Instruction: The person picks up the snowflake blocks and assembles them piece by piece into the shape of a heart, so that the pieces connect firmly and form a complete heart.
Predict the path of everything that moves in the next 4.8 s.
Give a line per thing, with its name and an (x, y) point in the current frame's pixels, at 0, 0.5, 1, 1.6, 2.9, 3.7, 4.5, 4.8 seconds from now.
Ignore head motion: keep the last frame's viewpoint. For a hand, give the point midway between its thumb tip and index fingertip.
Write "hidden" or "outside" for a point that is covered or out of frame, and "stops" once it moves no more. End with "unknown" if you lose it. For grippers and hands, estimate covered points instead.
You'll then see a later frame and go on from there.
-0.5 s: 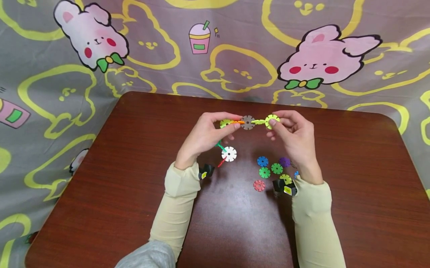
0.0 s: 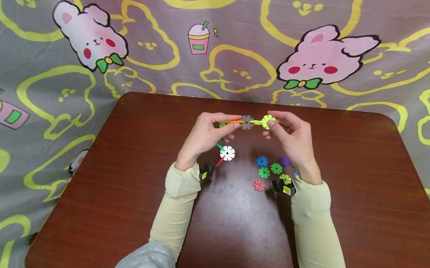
yellow snowflake block: (268, 122) (267, 122) (263, 121) (262, 116) (262, 117) (262, 118) (263, 121) (263, 122)
blue snowflake block: (262, 162) (262, 162) (262, 162) (262, 162) (262, 159) (270, 131) (279, 120) (277, 122)
right hand: (268, 119) (267, 117) (265, 115) (278, 116) (261, 162) (268, 131) (276, 120) (274, 121)

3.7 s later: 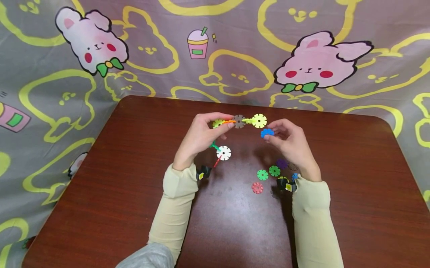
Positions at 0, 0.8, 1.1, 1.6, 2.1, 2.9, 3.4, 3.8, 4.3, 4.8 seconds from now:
yellow snowflake block: (259, 121) (260, 123) (261, 125) (259, 126) (259, 130) (261, 127) (261, 125) (260, 124) (254, 118) (250, 112)
blue snowflake block: (267, 133) (275, 123) (274, 125) (272, 126) (270, 130) (272, 126) (272, 126) (271, 125) (265, 118) (261, 111)
left hand: (234, 122) (235, 122) (236, 123) (237, 125) (237, 129) (238, 124) (238, 122) (237, 122) (232, 118) (228, 114)
right hand: (266, 133) (273, 123) (271, 124) (270, 126) (269, 130) (270, 127) (270, 126) (271, 126) (288, 126) (264, 165)

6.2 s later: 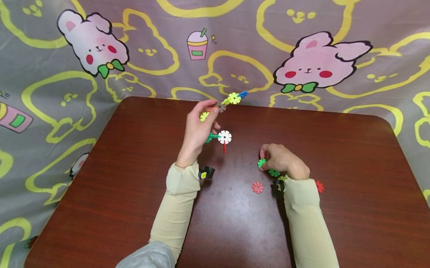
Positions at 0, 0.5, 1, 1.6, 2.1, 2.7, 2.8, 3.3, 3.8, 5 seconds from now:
multicolored snowflake block chain: (204, 117) (199, 115) (195, 114) (195, 113) (195, 113) (202, 113) stops
yellow snowflake block: (234, 98) (222, 91) (214, 88) (213, 86) (212, 85) (213, 81) (213, 79) (215, 81) (214, 82) (219, 83)
blue snowflake block: (243, 95) (230, 87) (220, 81) (219, 79) (216, 79) (217, 74) (218, 72) (220, 74) (218, 75) (224, 77)
green snowflake block: (262, 164) (250, 142) (236, 144) (236, 139) (236, 138) (240, 132) (241, 132) (240, 133) stops
left hand: (217, 105) (209, 101) (202, 99) (202, 98) (202, 99) (207, 99) (208, 99) (211, 99) (211, 100) (213, 101)
right hand: (262, 166) (250, 143) (238, 142) (237, 137) (237, 135) (241, 130) (241, 129) (241, 131) (241, 130) (274, 163)

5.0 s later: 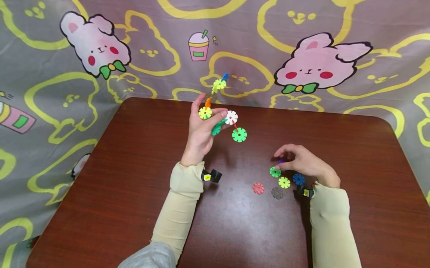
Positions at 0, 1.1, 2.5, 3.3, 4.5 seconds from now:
multicolored snowflake block chain: (205, 113) (206, 114) (222, 120) (222, 137) (220, 132)
yellow snowflake block: (220, 84) (221, 85) (243, 102) (240, 123) (241, 119)
blue snowflake block: (225, 77) (226, 78) (249, 99) (245, 119) (246, 116)
green snowflake block: (239, 135) (240, 135) (243, 148) (236, 159) (231, 155)
green snowflake block: (275, 172) (274, 168) (246, 152) (240, 163) (240, 154)
left hand: (215, 102) (216, 102) (231, 115) (224, 132) (230, 156)
right hand: (275, 163) (274, 171) (245, 151) (237, 160) (239, 156)

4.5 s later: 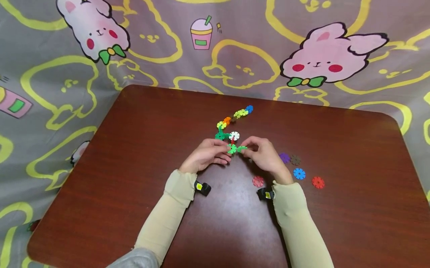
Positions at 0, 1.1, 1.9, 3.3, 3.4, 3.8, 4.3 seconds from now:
green snowflake block: (232, 149) (230, 147) (231, 147) (226, 143) (224, 143) (223, 141) (220, 140)
green snowflake block: (242, 149) (239, 148) (238, 148) (233, 147) (231, 146) (228, 144) (225, 144)
left hand: (231, 149) (229, 148) (230, 148) (225, 144) (225, 143) (223, 140) (221, 139)
right hand: (241, 150) (237, 149) (236, 149) (249, 148) (260, 147) (283, 157) (285, 158)

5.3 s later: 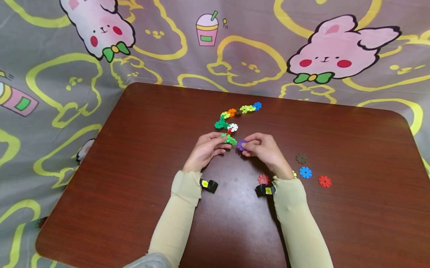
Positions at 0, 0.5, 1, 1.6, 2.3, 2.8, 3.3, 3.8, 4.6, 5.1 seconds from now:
brown snowflake block: (301, 159) (301, 159) (301, 159) (301, 159) (301, 159) (301, 159) (301, 159) (301, 159) (301, 157) (282, 148)
right hand: (243, 144) (242, 141) (240, 146) (240, 145) (238, 144) (237, 143) (245, 141) (294, 145) (301, 158) (284, 149)

